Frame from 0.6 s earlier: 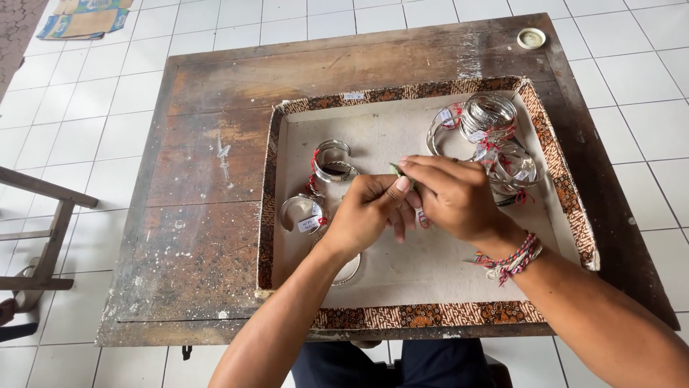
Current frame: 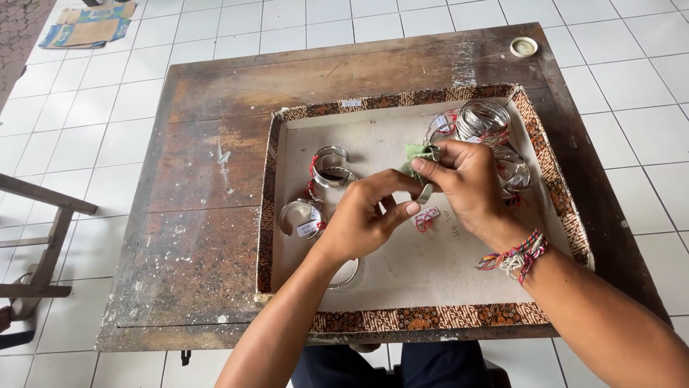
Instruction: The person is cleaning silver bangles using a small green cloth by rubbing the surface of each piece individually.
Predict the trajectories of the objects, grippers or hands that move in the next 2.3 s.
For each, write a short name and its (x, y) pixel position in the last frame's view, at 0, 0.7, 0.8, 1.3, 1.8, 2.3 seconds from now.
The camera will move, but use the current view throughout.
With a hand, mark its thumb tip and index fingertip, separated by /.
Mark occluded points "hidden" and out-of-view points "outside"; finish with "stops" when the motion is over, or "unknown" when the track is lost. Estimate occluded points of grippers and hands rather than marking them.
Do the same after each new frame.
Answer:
small green cloth: (417, 157) (415, 157) (412, 160) (445, 128) (414, 178) (424, 207)
silver cuff bangle: (424, 191) (411, 178) (409, 176) (392, 156) (399, 174) (405, 185)
left hand: (420, 203)/(427, 193) (409, 188)/(415, 200) (411, 187)/(420, 192) (390, 173)/(402, 175) (393, 177)/(399, 179) (402, 202)/(402, 214)
right hand: (414, 161)/(418, 159) (419, 157)/(414, 148) (414, 164)/(407, 152) (456, 124)/(447, 116) (416, 166)/(403, 158) (414, 203)/(410, 197)

